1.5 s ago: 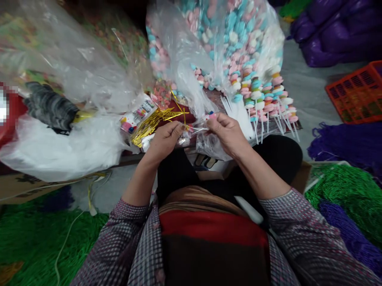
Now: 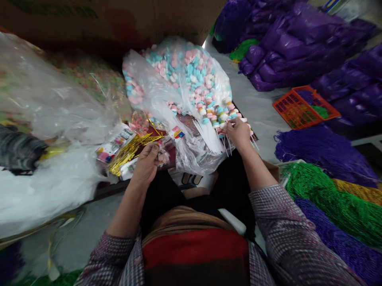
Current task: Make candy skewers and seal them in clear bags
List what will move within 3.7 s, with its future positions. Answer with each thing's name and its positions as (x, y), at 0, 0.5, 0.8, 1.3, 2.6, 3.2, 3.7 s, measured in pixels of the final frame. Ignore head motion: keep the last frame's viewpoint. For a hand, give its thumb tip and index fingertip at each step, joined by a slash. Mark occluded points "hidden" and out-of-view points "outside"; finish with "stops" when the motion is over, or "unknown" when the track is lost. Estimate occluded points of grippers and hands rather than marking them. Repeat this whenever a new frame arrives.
clear printed candy bag: (169, 141) (169, 146) (170, 151) stops
marshmallow candy skewer with pink tip: (229, 119) (229, 112) (227, 112) (214, 126) (183, 107) (193, 120) (206, 125)
left hand: (159, 146)/(158, 145) (159, 150)/(158, 149) (159, 153)/(160, 154) (154, 154)/(156, 156) (157, 155)/(159, 158) stops
right hand: (229, 123)/(227, 124) (233, 126)/(232, 132) (234, 127)/(233, 130) (221, 134)/(220, 134) (196, 108)/(195, 112) (208, 122)/(207, 126) (219, 128)/(215, 131)

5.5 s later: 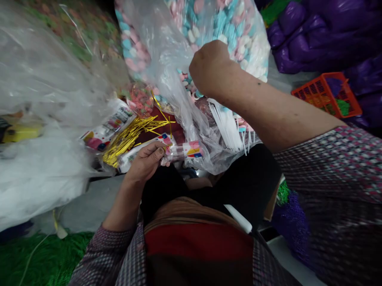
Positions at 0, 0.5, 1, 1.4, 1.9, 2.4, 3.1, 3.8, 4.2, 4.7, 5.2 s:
clear printed candy bag: (181, 150) (176, 146) (176, 145) (181, 150) (184, 151) (192, 156) (190, 158) (187, 134) (195, 141) (187, 127) (185, 130)
marshmallow candy skewer with pink tip: hidden (214, 95) (240, 135) (226, 145) (230, 145) (227, 155) (205, 152) (202, 142) (193, 139) (187, 125) (183, 128)
left hand: (164, 150)/(166, 152) (160, 148)/(162, 147) (160, 148)/(159, 145) (165, 150)/(165, 149) (167, 151)/(167, 149) (177, 153)/(177, 151) (156, 146)/(190, 139) (213, 142)/(204, 141) (208, 166)/(201, 150) (216, 149)/(209, 139) (211, 156)/(198, 162)

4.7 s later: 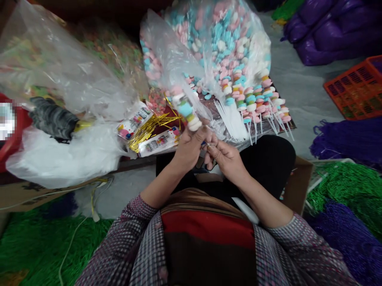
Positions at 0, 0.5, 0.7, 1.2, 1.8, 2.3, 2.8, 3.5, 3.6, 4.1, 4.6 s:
clear printed candy bag: (187, 112) (187, 117) (188, 112) (183, 114) (213, 139) (210, 121) (134, 113) (141, 111) (142, 111) (154, 109) (169, 108)
marshmallow candy skewer with pink tip: (187, 110) (186, 115) (188, 112) (183, 115) (213, 140) (208, 123) (135, 114) (142, 112) (143, 113) (155, 111) (169, 110)
gold twist tie: hidden hidden hidden hidden hidden hidden (172, 108) (171, 110) (171, 110) (171, 121) (168, 126)
left hand: (206, 124)/(206, 122) (208, 136)/(200, 146) (202, 134)/(202, 138) (206, 122)/(207, 112) (219, 156)/(217, 168) (204, 140)/(199, 151) (140, 121)/(149, 132) (146, 120)/(154, 130) (147, 120)/(155, 130) (160, 122)/(161, 129) (166, 122)/(168, 132)
right hand: (208, 146)/(206, 152) (208, 142)/(206, 148) (208, 142)/(204, 148) (201, 148)/(201, 155) (204, 143)/(200, 135) (191, 128)/(197, 121) (174, 120)/(174, 124) (174, 117)/(176, 118) (173, 116)/(176, 117) (172, 116)/(174, 120) (171, 127)/(173, 131)

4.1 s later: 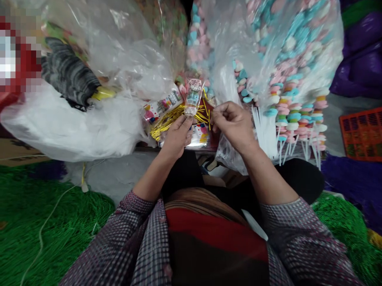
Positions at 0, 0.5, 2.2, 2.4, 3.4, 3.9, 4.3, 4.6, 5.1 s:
clear printed candy bag: (193, 97) (211, 100) (217, 127) (227, 147) hidden hidden hidden hidden hidden
marshmallow candy skewer with pink tip: (193, 99) (210, 103) (217, 124) (226, 150) hidden hidden hidden hidden hidden
gold twist tie: (208, 116) (205, 121) (223, 145) (235, 134) hidden hidden hidden hidden hidden
clear printed candy bag: hidden hidden hidden hidden (190, 139) (192, 131) (196, 125) (238, 144) (243, 159)
left hand: (195, 114)/(193, 122) (201, 116)/(200, 127) (188, 99)/(224, 127) (216, 114)/(225, 149) (227, 144)/(230, 143) (194, 125)/(189, 126) (194, 119)/(190, 122) (232, 149)/(230, 138) (238, 150)/(219, 157)
right hand: (211, 111)/(211, 115) (206, 123)/(206, 128) (230, 140)/(224, 147) (235, 135)/(228, 142) (224, 183)/(222, 185) (242, 175)/(233, 172) (251, 164)/(240, 160) (240, 139)/(234, 138) (251, 148)/(247, 152)

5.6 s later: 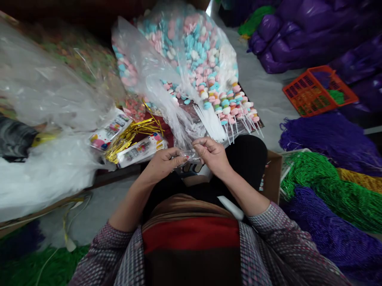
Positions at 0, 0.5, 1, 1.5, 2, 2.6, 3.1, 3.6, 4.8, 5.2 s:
clear printed candy bag: (189, 154) (187, 144) (180, 130) (178, 129) (163, 129) (170, 139) (173, 139) (178, 145) stops
marshmallow candy skewer with white tip: hidden hidden (240, 97) (237, 95) (240, 93) (209, 125) (212, 131) (213, 138) (207, 141) (203, 142)
left hand: (187, 156)/(183, 162) (183, 141)/(180, 148) (167, 131)/(168, 141) (164, 130)/(165, 142) (154, 131)/(156, 141) (153, 139)/(161, 145) (155, 140)/(164, 144) (166, 143)/(170, 145) (168, 138)/(168, 142) (171, 140)/(170, 144)
right hand: (192, 144)/(191, 144) (194, 138)/(194, 138) (235, 103)/(233, 106) (240, 100)/(237, 102) (244, 104)/(241, 105) (229, 130)/(226, 129) (233, 133)/(228, 135) (233, 135)/(228, 136) (226, 140)/(228, 144) (220, 143)/(225, 146)

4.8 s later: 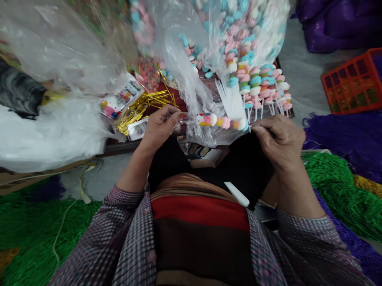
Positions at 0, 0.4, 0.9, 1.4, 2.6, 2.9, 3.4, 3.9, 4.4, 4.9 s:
clear printed candy bag: (192, 120) (194, 122) (188, 110) (183, 82) (211, 75) (193, 91) (202, 79) (214, 71) (241, 93) (241, 97)
marshmallow candy skewer with white tip: (227, 123) (222, 124) (211, 117) (198, 101) (211, 77) (195, 91) (203, 80) (214, 73) (239, 96) (239, 99)
left hand: (183, 113)/(182, 118) (187, 116)/(184, 121) (157, 83)/(188, 85) (188, 72)/(198, 67) (213, 111)/(209, 113) (215, 114)/(205, 125) (208, 95)/(211, 96) (220, 95)/(224, 105) (235, 121)/(221, 135) (227, 119)/(219, 131)
right hand: (251, 125)/(250, 129) (242, 127)/(246, 131) (232, 126)/(231, 128) (209, 120)/(209, 126) (213, 116)/(211, 128) (212, 118)/(213, 105) (217, 116)/(210, 112) (210, 118)/(205, 127) (231, 100)/(214, 99) (222, 104)/(224, 102)

